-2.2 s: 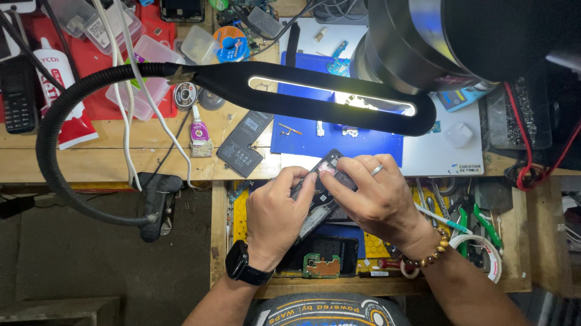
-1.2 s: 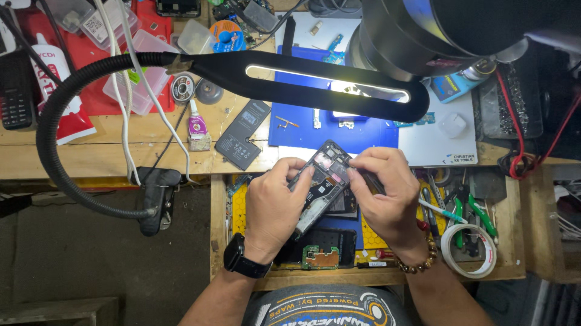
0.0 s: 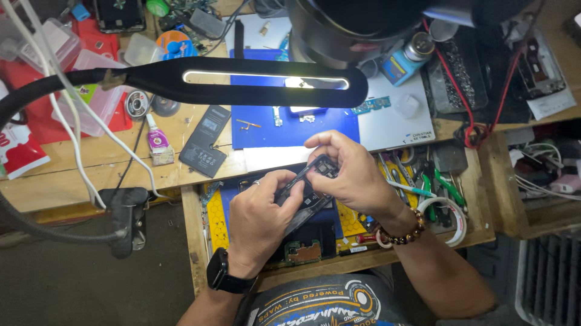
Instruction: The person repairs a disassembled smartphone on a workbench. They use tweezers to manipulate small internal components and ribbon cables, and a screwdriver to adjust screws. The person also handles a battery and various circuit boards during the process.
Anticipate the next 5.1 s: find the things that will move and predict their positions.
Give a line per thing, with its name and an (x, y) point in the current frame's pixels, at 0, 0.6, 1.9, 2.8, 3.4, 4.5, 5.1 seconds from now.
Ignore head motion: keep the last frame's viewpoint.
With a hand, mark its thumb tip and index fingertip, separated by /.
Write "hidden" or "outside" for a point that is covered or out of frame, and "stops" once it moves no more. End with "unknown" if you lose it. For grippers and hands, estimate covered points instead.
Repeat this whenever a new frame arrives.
black opened smartphone: (307, 192) (308, 197) (311, 197) (306, 209) (301, 219) (305, 222) (311, 218)
left hand: (302, 185)/(294, 177) (302, 188)/(293, 179) (303, 189)/(296, 181) (302, 201)/(294, 191) (302, 217)/(293, 198) (290, 245)/(300, 225) (296, 242)/(306, 219)
right hand: (308, 175)/(305, 147) (307, 179)/(307, 151) (310, 181)/(307, 156) (314, 195)/(310, 176) (316, 205)/(311, 194) (328, 223)/(320, 213) (325, 220)/(324, 208)

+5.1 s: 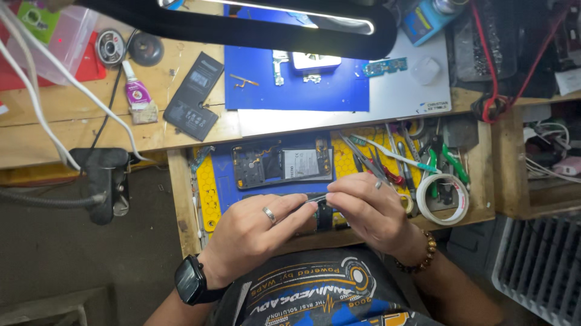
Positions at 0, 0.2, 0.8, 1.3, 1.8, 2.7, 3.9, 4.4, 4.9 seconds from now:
black opened smartphone: (317, 200) (317, 197) (318, 199) (317, 202) (299, 229) (295, 238) (295, 240) (293, 240) (289, 239)
left hand: (298, 226)/(312, 203) (301, 226)/(313, 203) (293, 221)/(311, 198) (305, 216)/(309, 197) (292, 235)/(289, 222) (290, 243)/(288, 227) (282, 260)/(287, 243) (278, 258)/(287, 241) (286, 248)/(278, 243)
right hand: (331, 202)/(332, 191) (327, 204)/(332, 192) (329, 206)/(334, 195) (324, 208)/(330, 197) (311, 229)/(313, 217) (310, 235)/(309, 223) (315, 250)/(304, 237) (313, 250)/(301, 237) (307, 244)/(296, 236)

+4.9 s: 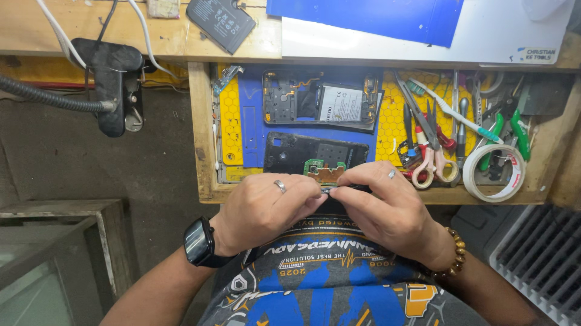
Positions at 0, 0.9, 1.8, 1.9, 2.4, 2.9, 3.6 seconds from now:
left hand: (322, 202)/(315, 194) (318, 203)/(311, 194) (316, 204)/(318, 193) (316, 203)/(317, 193) (310, 204)/(333, 190) (314, 206)/(334, 192) (317, 206)/(333, 191)
right hand: (344, 201)/(336, 190) (337, 202)/(333, 190) (337, 197)/(346, 186) (341, 195)/(350, 183) (346, 188)/(354, 174) (344, 184)/(350, 174) (353, 193)/(359, 182)

